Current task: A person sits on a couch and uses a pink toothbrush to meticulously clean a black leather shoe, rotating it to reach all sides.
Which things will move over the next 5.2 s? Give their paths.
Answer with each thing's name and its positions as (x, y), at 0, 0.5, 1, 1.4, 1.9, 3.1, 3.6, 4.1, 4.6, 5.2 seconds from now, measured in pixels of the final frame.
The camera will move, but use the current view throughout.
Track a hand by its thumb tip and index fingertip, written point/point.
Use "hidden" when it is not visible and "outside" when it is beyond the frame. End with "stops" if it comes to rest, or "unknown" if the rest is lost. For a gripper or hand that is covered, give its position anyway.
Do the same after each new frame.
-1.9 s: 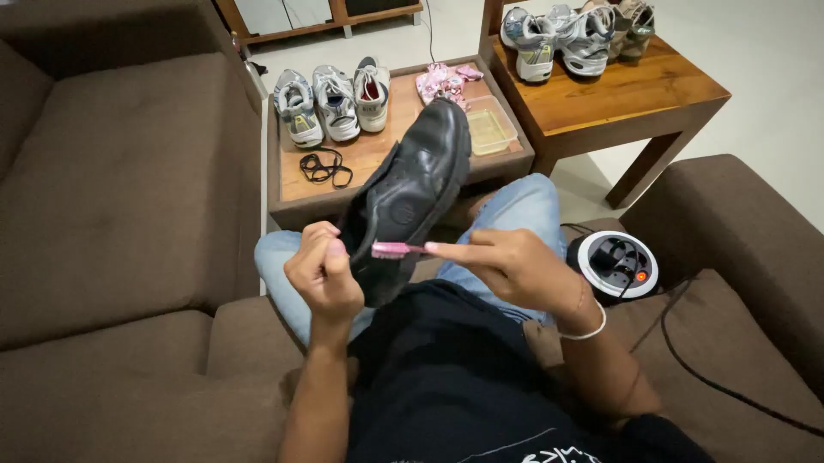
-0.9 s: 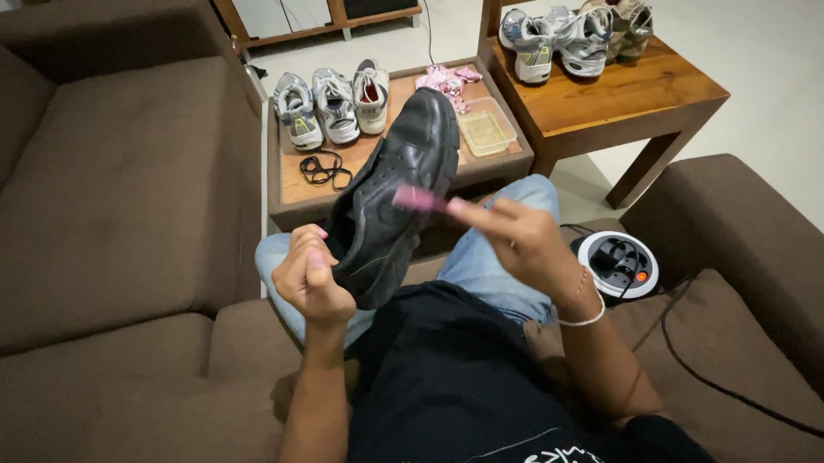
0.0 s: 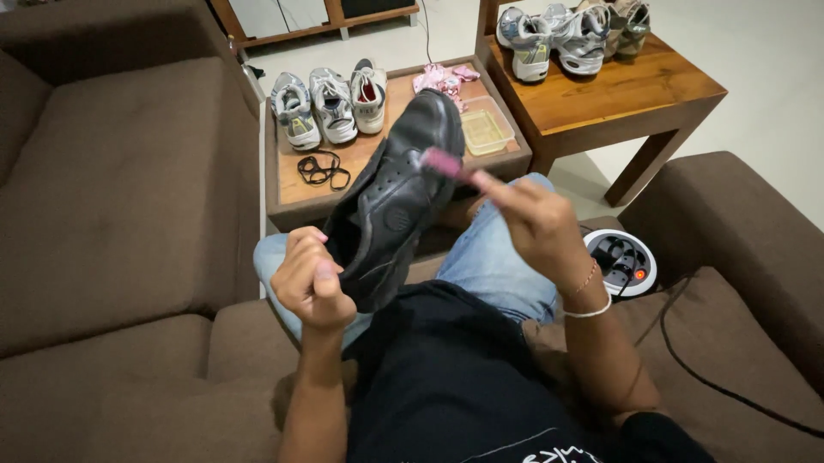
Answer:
black leather shoe: (395, 197) (395, 198) (400, 183) (406, 190) (419, 195) (397, 195) (391, 196) stops
pink toothbrush: (461, 172) (454, 211) (464, 190) (471, 164) (471, 172) (441, 208) (432, 198) (422, 254) (425, 241) (443, 220)
left hand: (322, 263)/(342, 283) (319, 266)/(338, 287) (372, 284)/(361, 301) (381, 291)/(364, 301) (382, 295)/(371, 303) (345, 277)/(354, 290) (302, 269)/(332, 286) (298, 266)/(331, 283) stops
right hand: (502, 197)/(477, 178) (494, 220)/(467, 213) (502, 205)/(473, 190) (511, 193)/(486, 170) (508, 194)/(482, 174) (478, 222)/(444, 211) (476, 221)/(448, 200) (472, 254)/(438, 251) (471, 243)/(434, 238) (480, 229)/(456, 221)

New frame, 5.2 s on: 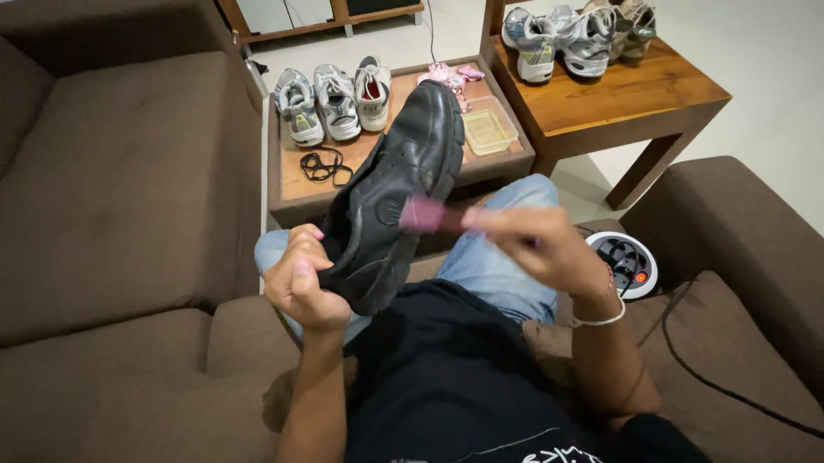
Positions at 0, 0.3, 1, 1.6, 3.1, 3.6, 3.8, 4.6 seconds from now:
black leather shoe: (394, 195) (394, 196) (397, 192) (397, 189) (397, 191) (400, 182) (405, 181) (389, 184)
pink toothbrush: (447, 219) (443, 217) (468, 185) (475, 160) (451, 195) (462, 182) (452, 225) (419, 245)
left hand: (300, 259)/(335, 280) (306, 263)/(338, 281) (312, 266)/(342, 283) (321, 273)/(345, 287) (318, 269)/(344, 285) (358, 282)/(367, 293) (372, 287)/(369, 295) (326, 276)/(344, 287)
right hand: (484, 228)/(460, 220) (476, 227)/(454, 217) (490, 203)/(474, 199) (504, 181)/(482, 190) (475, 206)/(456, 211) (487, 193)/(471, 189) (478, 225)/(469, 228) (448, 248)/(441, 265)

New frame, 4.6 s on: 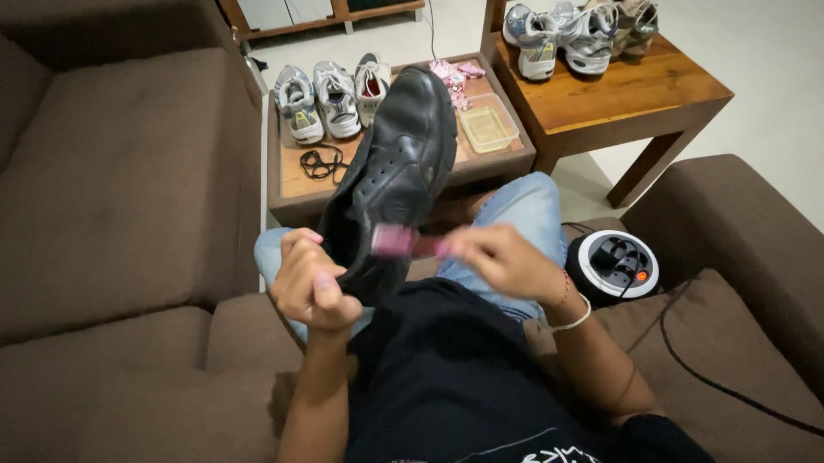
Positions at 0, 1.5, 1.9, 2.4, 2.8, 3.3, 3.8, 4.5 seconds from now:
black leather shoe: (390, 184) (396, 189) (404, 191) (401, 189) (397, 190) (403, 192) stops
pink toothbrush: (420, 244) (426, 253) (467, 175) (465, 197) (455, 212) (474, 189) (478, 175) (472, 179)
left hand: (326, 275)/(345, 286) (323, 271)/(346, 285) (332, 273)/(352, 287) (327, 277)/(348, 290) (331, 279)/(352, 291) (332, 278)/(351, 292) (334, 278)/(354, 292) (344, 277)/(358, 290)
right hand: (449, 248)/(442, 264) (453, 243)/(461, 265) (488, 189)/(472, 207) (490, 201)/(474, 215) (479, 215)/(472, 230) (502, 201)/(486, 224) (499, 189)/(484, 209) (507, 204)/(485, 178)

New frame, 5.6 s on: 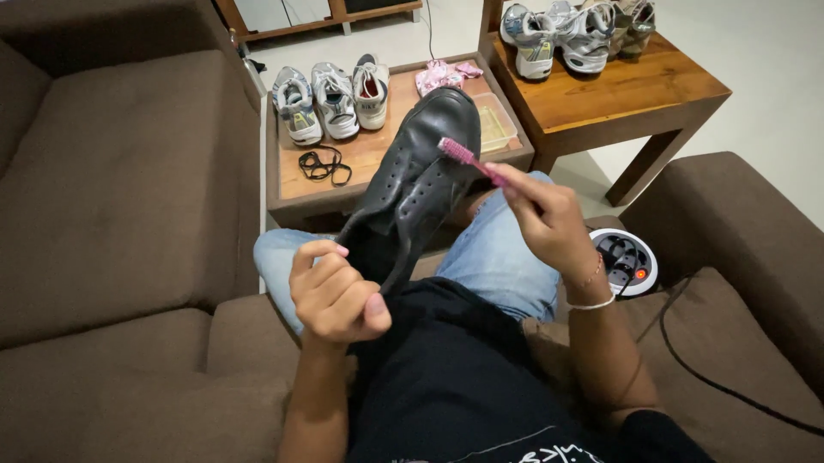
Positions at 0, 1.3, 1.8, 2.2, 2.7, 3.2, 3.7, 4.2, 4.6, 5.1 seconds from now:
black leather shoe: (412, 189) (427, 198) (429, 199) (426, 197) (427, 198) (424, 198) (418, 197) (408, 197) (402, 193) (391, 193)
pink toothbrush: (478, 165) (480, 172) (488, 168) (490, 157) (489, 157) (486, 171) (481, 192) (431, 234) (441, 201) (402, 254)
left hand: (378, 294)/(371, 300) (401, 295)/(382, 303) (400, 296)/(381, 304) (396, 296)/(380, 303) (396, 298)/(380, 303) (379, 296)/(369, 301) (370, 294)/(366, 300) (360, 288)/(360, 298) (345, 286)/(355, 298) (312, 280)/(340, 293)
right hand: (503, 187)/(485, 166) (516, 189)/(487, 171) (523, 188)/(501, 173) (528, 181)/(504, 160) (524, 183)/(503, 163) (520, 186)/(495, 166) (516, 200)/(490, 187) (475, 236)/(443, 224) (489, 217)/(457, 199) (457, 250)/(417, 248)

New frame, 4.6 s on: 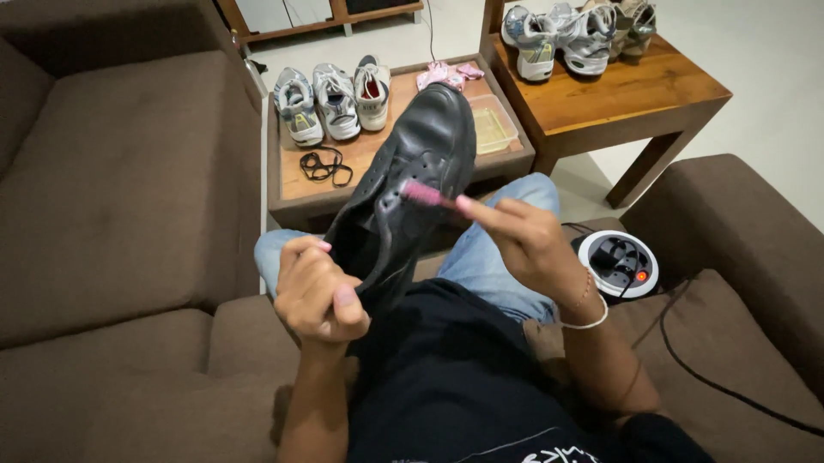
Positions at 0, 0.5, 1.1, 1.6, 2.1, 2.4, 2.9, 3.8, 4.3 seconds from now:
black leather shoe: (404, 193) (394, 193) (388, 195) (386, 193) (386, 192) (385, 192) (386, 193) (389, 191) (397, 188)
pink toothbrush: (443, 201) (404, 253) (411, 230) (401, 243) (395, 276) (408, 238) (421, 227) (426, 216) (455, 175)
left hand: (347, 285)/(356, 297) (313, 278)/(341, 292) (293, 267)/(331, 285) (297, 266)/(335, 282) (298, 266)/(337, 284) (298, 269)/(336, 285) (298, 269)/(337, 285) (322, 279)/(350, 291) (351, 285)/(366, 295)
right hand: (491, 217)/(459, 199) (459, 250)/(419, 247) (460, 240)/(427, 226) (457, 247)/(417, 239) (449, 261)/(411, 265) (459, 244)/(425, 234) (468, 235)/(435, 224) (471, 230)/(440, 215) (494, 203)/(467, 179)

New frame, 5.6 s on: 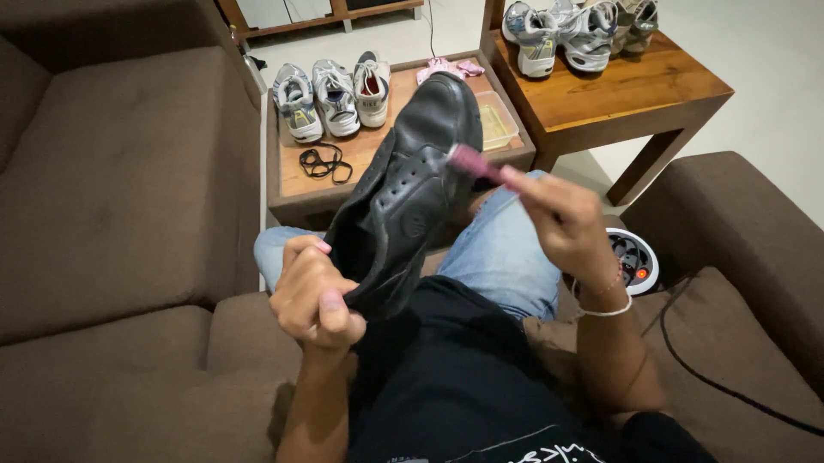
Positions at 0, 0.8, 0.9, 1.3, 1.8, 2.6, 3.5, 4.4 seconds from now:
black leather shoe: (407, 193) (415, 196) (411, 198) (415, 188) (422, 193) (429, 198) (427, 199) (414, 197)
pink toothbrush: (489, 171) (494, 162) (468, 220) (491, 149) (491, 150) (495, 146) (507, 148) (457, 226)
left hand: (333, 291)/(356, 303) (351, 299)/(369, 308) (357, 300)/(369, 306) (387, 307)/(379, 306) (399, 305)/(382, 305) (404, 309)/(386, 311) (388, 305)/(376, 307) (362, 305)/(363, 303)
right hand: (522, 193)/(499, 171) (522, 191)/(501, 166) (506, 221)/(474, 207) (520, 180)/(498, 152) (524, 182)/(503, 158) (525, 175)/(504, 148) (541, 177)/(521, 155) (497, 226)/(467, 214)

